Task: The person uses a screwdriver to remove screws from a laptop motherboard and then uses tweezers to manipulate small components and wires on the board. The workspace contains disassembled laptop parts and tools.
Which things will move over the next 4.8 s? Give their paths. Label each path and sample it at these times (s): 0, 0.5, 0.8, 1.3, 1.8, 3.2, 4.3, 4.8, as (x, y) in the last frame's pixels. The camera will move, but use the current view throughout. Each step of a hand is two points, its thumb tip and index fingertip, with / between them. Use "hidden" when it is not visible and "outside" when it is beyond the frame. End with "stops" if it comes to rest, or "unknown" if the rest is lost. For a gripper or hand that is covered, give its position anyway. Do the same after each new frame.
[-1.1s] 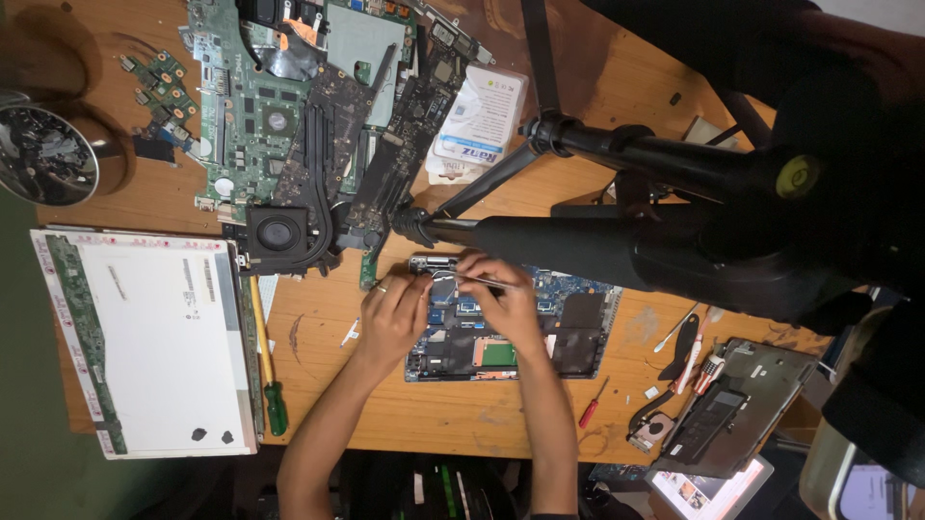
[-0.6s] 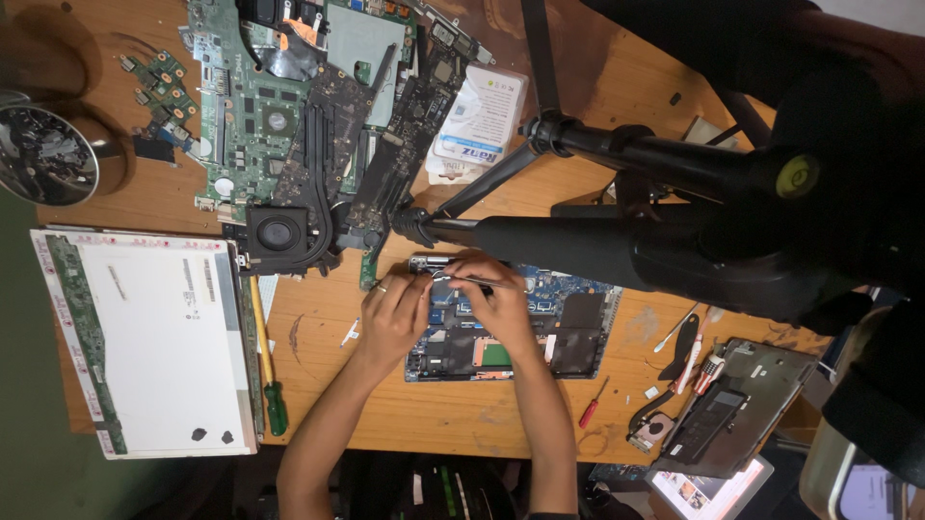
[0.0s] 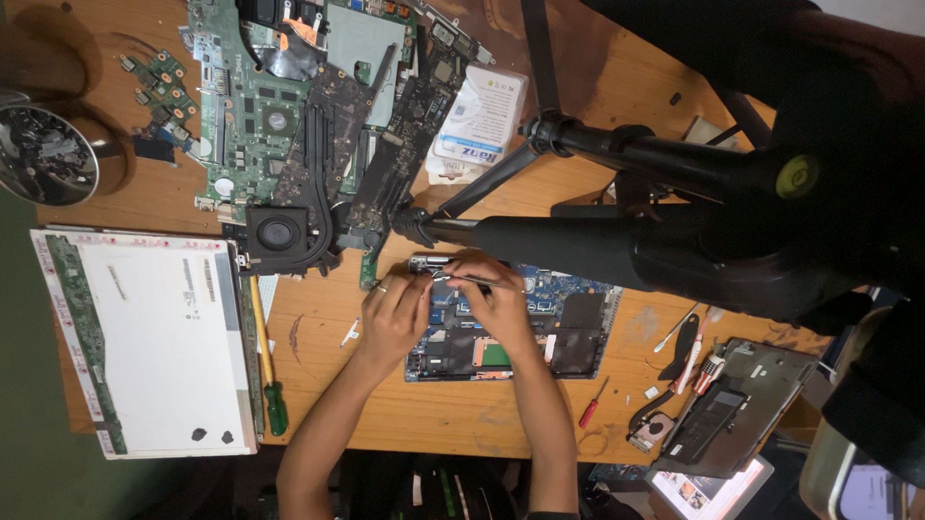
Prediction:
left hand: (424, 284)/(425, 277) (425, 284)/(425, 278) (428, 295)/(428, 285) (416, 295)/(422, 283) (424, 283)/(420, 281) (411, 304)/(419, 292) (422, 307)/(433, 288) (413, 313)/(429, 289)

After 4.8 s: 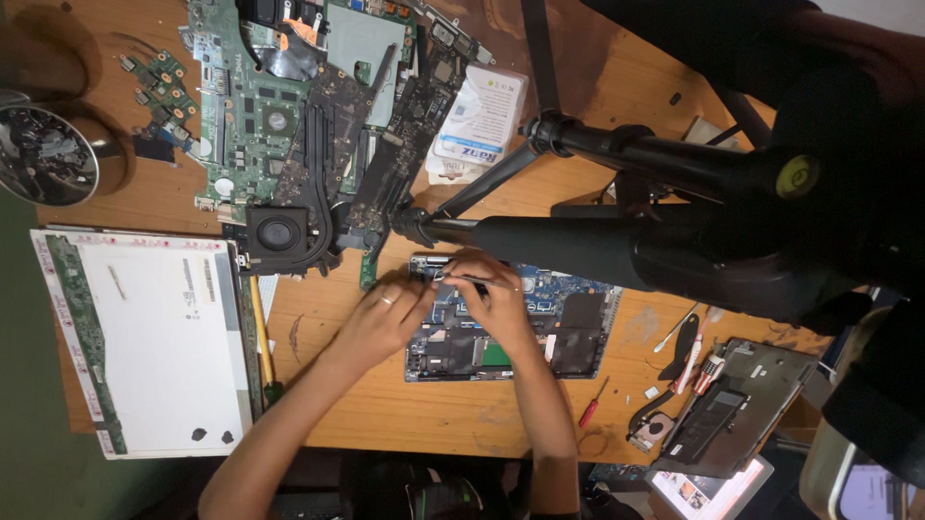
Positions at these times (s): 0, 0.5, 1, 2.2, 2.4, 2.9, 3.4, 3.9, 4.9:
left hand: (413, 313)/(428, 289) (430, 290)/(421, 293) (433, 282)/(422, 292) (416, 297)/(427, 281) (413, 298)/(424, 283) (420, 297)/(427, 284) (417, 305)/(426, 276) (435, 306)/(421, 295) (422, 291)/(422, 286)

